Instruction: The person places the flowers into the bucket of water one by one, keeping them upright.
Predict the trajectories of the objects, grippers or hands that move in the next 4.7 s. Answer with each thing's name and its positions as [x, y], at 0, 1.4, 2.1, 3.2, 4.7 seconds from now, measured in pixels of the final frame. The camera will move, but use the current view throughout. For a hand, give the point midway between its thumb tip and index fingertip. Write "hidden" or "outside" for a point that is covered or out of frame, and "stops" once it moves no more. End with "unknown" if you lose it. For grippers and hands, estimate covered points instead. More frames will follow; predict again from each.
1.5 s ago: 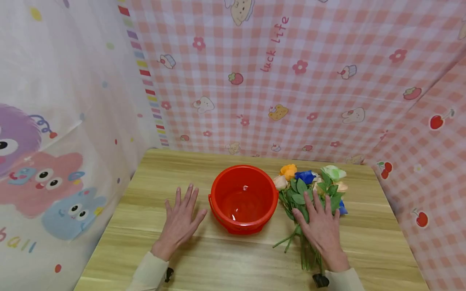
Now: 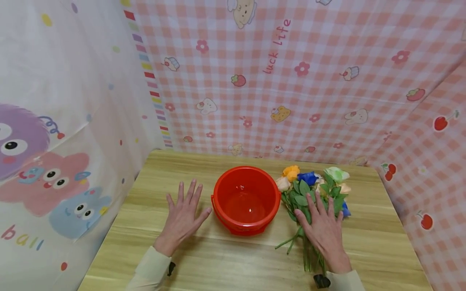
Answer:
pale green rose: [332, 192] [332, 192] [332, 192] [332, 196] [346, 177]
right hand: [298, 200] [329, 207] [331, 216] [321, 221] [328, 206]

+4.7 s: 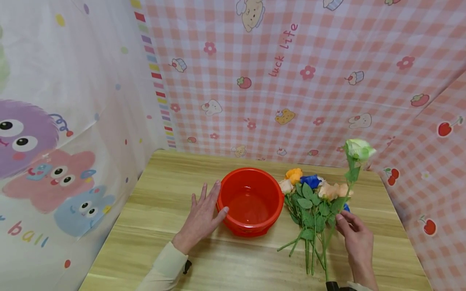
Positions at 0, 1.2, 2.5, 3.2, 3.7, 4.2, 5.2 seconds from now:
pale green rose: [350, 180] [344, 155] [310, 136] [283, 137] [270, 145] [262, 155] [245, 159]
right hand: [331, 209] [319, 191] [287, 174] [268, 172] [257, 175] [251, 181] [243, 186]

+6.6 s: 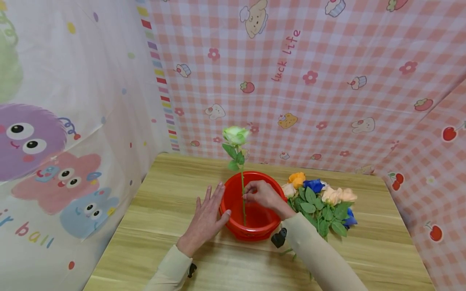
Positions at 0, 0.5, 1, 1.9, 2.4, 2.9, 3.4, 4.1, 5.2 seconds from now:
right hand: [242, 194] [242, 195] [242, 195] [242, 186] [247, 181] [258, 177] [274, 179] [299, 192] [322, 219]

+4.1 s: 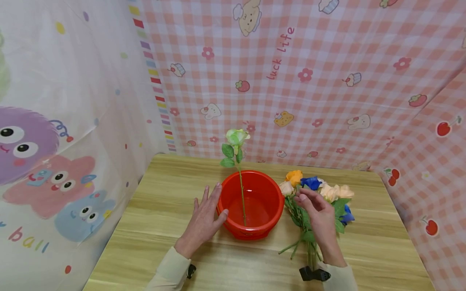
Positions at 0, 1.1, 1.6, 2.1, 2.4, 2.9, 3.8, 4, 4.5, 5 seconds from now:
blue rose: [310, 198] [310, 198] [310, 198] [310, 198] [310, 202] [311, 200] [326, 190] [328, 187] [327, 181] [327, 172]
right hand: [296, 190] [319, 217] [315, 220] [312, 222] [310, 222] [313, 221] [317, 210] [318, 208] [317, 201] [315, 193]

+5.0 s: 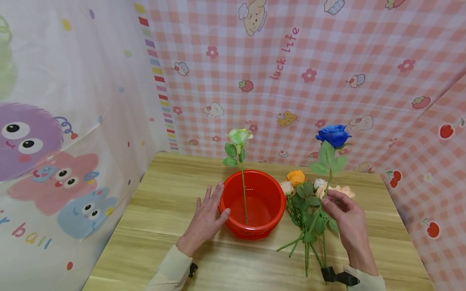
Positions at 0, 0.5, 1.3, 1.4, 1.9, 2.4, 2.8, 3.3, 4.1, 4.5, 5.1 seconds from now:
blue rose: [331, 172] [326, 165] [310, 156] [308, 154] [297, 149] [278, 153] [267, 159] [262, 163] [254, 163] [249, 165] [245, 168]
right hand: [317, 194] [313, 188] [298, 177] [296, 175] [286, 170] [272, 172] [263, 177] [258, 178] [253, 179] [250, 181] [247, 183]

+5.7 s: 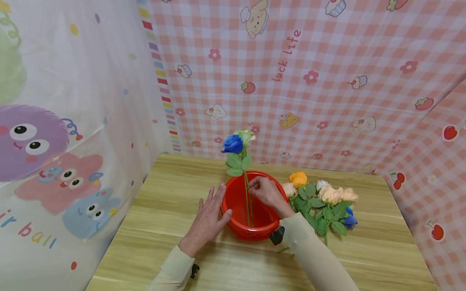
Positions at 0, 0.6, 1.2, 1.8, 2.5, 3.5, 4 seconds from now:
right hand: [248, 188] [247, 189] [248, 182] [262, 175] [295, 177] [324, 202] [331, 217]

